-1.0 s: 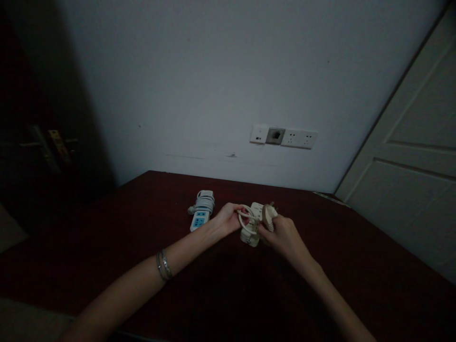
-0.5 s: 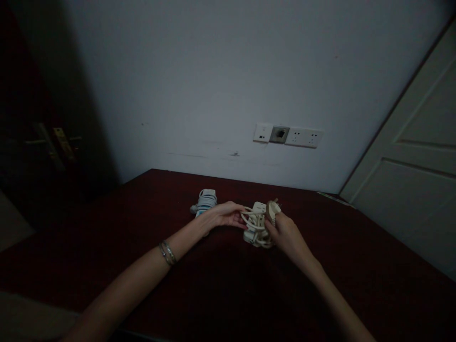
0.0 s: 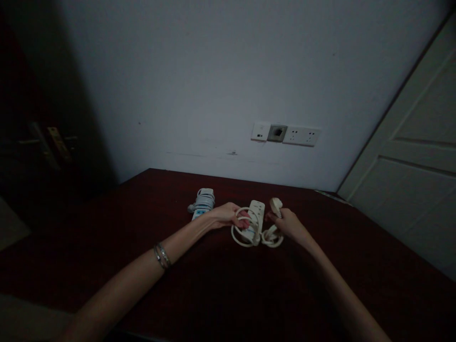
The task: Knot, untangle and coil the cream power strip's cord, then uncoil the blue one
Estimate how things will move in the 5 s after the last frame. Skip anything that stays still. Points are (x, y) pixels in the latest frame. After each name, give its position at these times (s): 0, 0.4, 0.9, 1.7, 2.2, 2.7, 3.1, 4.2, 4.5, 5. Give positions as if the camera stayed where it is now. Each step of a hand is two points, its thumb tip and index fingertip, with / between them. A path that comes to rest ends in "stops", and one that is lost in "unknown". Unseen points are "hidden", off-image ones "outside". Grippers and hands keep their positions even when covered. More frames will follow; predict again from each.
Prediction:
cream power strip with cord: (254, 223) (253, 223) (253, 222) (254, 222) (257, 224) (244, 219) (246, 226) (253, 227) stops
left hand: (244, 228)/(251, 220) (248, 214)/(250, 215) (237, 219)/(244, 221) (237, 178)/(242, 186) (249, 175)/(255, 172) (250, 162)/(249, 168) (246, 164)/(246, 163) (260, 182)/(262, 182) (253, 174)/(243, 186) (257, 177)/(246, 188)
right hand: (269, 216)/(268, 222) (268, 212)/(269, 226) (277, 202)/(274, 209) (316, 179)/(306, 178) (332, 190)/(323, 185) (298, 213)/(289, 200) (276, 228)/(267, 220) (286, 205)/(281, 216) (309, 201)/(300, 210) (337, 223)/(321, 221)

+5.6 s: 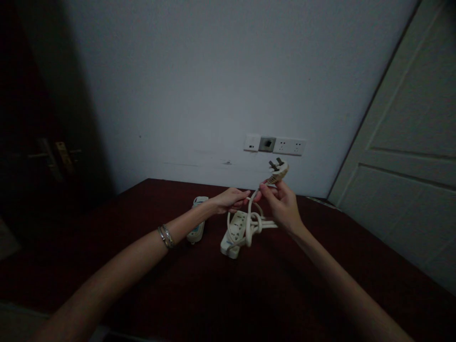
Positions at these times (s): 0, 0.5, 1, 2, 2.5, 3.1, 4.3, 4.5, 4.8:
left hand: (252, 193)/(244, 204) (255, 197)/(250, 202) (255, 199)/(248, 206) (249, 208)/(246, 217) (248, 220)/(249, 222) (242, 220)/(245, 221) (239, 196)/(247, 211) (248, 200)/(253, 211) (260, 206)/(250, 210)
right hand: (262, 185)/(263, 186) (245, 196)/(247, 198) (255, 205)/(255, 197) (250, 207)/(248, 198) (258, 212)/(255, 209) (261, 208)/(257, 209) (243, 188)/(246, 197) (249, 191)/(250, 193) (246, 194)/(248, 193)

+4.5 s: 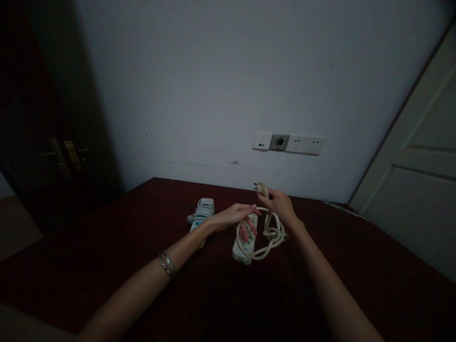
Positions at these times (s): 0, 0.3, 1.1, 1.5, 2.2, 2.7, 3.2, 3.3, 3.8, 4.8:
cream power strip with cord: (245, 237) (246, 238) (249, 234) (253, 234) (253, 231) (246, 208) (214, 230) (200, 240) (176, 255) hidden
left hand: (257, 207)/(263, 218) (271, 214)/(260, 217) (243, 218)/(245, 211) (245, 220)/(250, 221) (266, 268)/(280, 245) (275, 229)/(284, 221) (259, 225)/(253, 231) (254, 225)/(248, 231) (246, 238)/(239, 246) (216, 303)/(209, 313)
right hand: (258, 194)/(260, 197) (255, 198)/(257, 197) (274, 198)/(281, 207) (297, 187)/(300, 200) (311, 187)/(307, 201) unknown

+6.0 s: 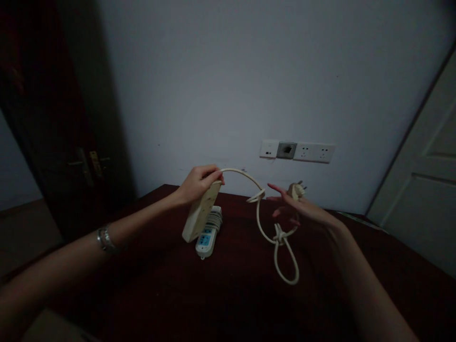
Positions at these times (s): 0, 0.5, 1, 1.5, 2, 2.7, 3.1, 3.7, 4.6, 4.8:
cream power strip with cord: (201, 211) (213, 211) (225, 216) (259, 239) (237, 271) (206, 269) (199, 268) (211, 265) (245, 280) (235, 254)
left hand: (222, 173)/(223, 184) (228, 172)/(231, 183) (239, 177)/(242, 186) (265, 213)/(271, 197) (287, 165)/(279, 186) (260, 189)/(240, 198) (250, 198)/(233, 207) (265, 193)/(253, 203) (227, 332)/(250, 271) (233, 293)/(241, 247)
right hand: (280, 192)/(270, 187) (284, 196)/(263, 199) (292, 179)/(288, 168) (323, 157)/(313, 160) (300, 182)/(295, 176) (267, 194)/(269, 197) (259, 196)/(257, 198) (276, 183)/(275, 192) (300, 169)/(294, 172) (312, 166)/(307, 174)

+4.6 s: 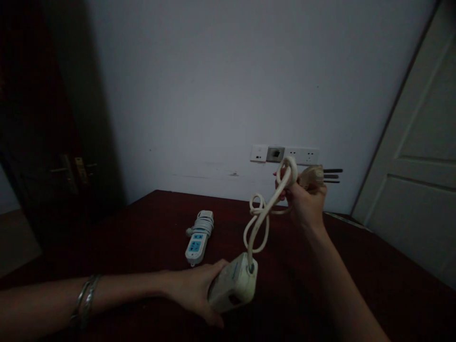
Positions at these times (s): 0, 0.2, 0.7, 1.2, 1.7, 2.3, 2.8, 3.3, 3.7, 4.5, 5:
cream power strip with cord: (232, 285) (222, 259) (213, 157) (246, 206) (267, 243) (231, 179) (221, 182) (233, 198) (237, 202) (242, 228) (243, 241)
left hand: (215, 341)/(239, 275) (220, 299)/(230, 252) (215, 175)/(205, 163) (233, 201)/(239, 195) (247, 235)/(254, 217) (238, 194)/(224, 175) (229, 188)/(220, 182) (237, 209)/(224, 196) (244, 213)/(233, 189) (252, 232)/(242, 213) (253, 241)/(244, 224)
right hand: (283, 173)/(278, 175) (294, 170)/(290, 178) (228, 224)/(234, 229) (238, 241)/(245, 251) (281, 204)/(284, 213) (278, 179)/(272, 191) (301, 181)/(304, 193) (276, 180)/(266, 182) (262, 201)/(264, 209) (253, 210)/(258, 209) (249, 216)/(253, 219)

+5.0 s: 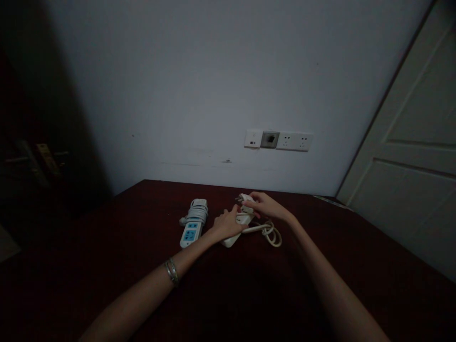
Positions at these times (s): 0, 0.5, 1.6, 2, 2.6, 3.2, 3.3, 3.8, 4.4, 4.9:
cream power strip with cord: (238, 227) (235, 235) (235, 236) (231, 229) (231, 230) (229, 230) (230, 230) (231, 225) (227, 212) (232, 214)
left hand: (248, 227)/(238, 211) (249, 228)/(234, 211) (238, 227)/(237, 225) (233, 204)/(232, 208) (232, 205)/(230, 207) (231, 204)/(231, 208) (232, 205)/(231, 208) (234, 201)/(238, 211) (236, 200)/(241, 194) (242, 203)/(241, 191)
right hand: (243, 203)/(248, 206) (240, 202)/(243, 205) (258, 188)/(257, 196) (255, 194)/(255, 198) (241, 207)/(242, 200) (243, 203)/(248, 205) (244, 202)/(248, 205) (247, 196)/(250, 200) (253, 202)/(254, 198) (255, 191)/(261, 194)

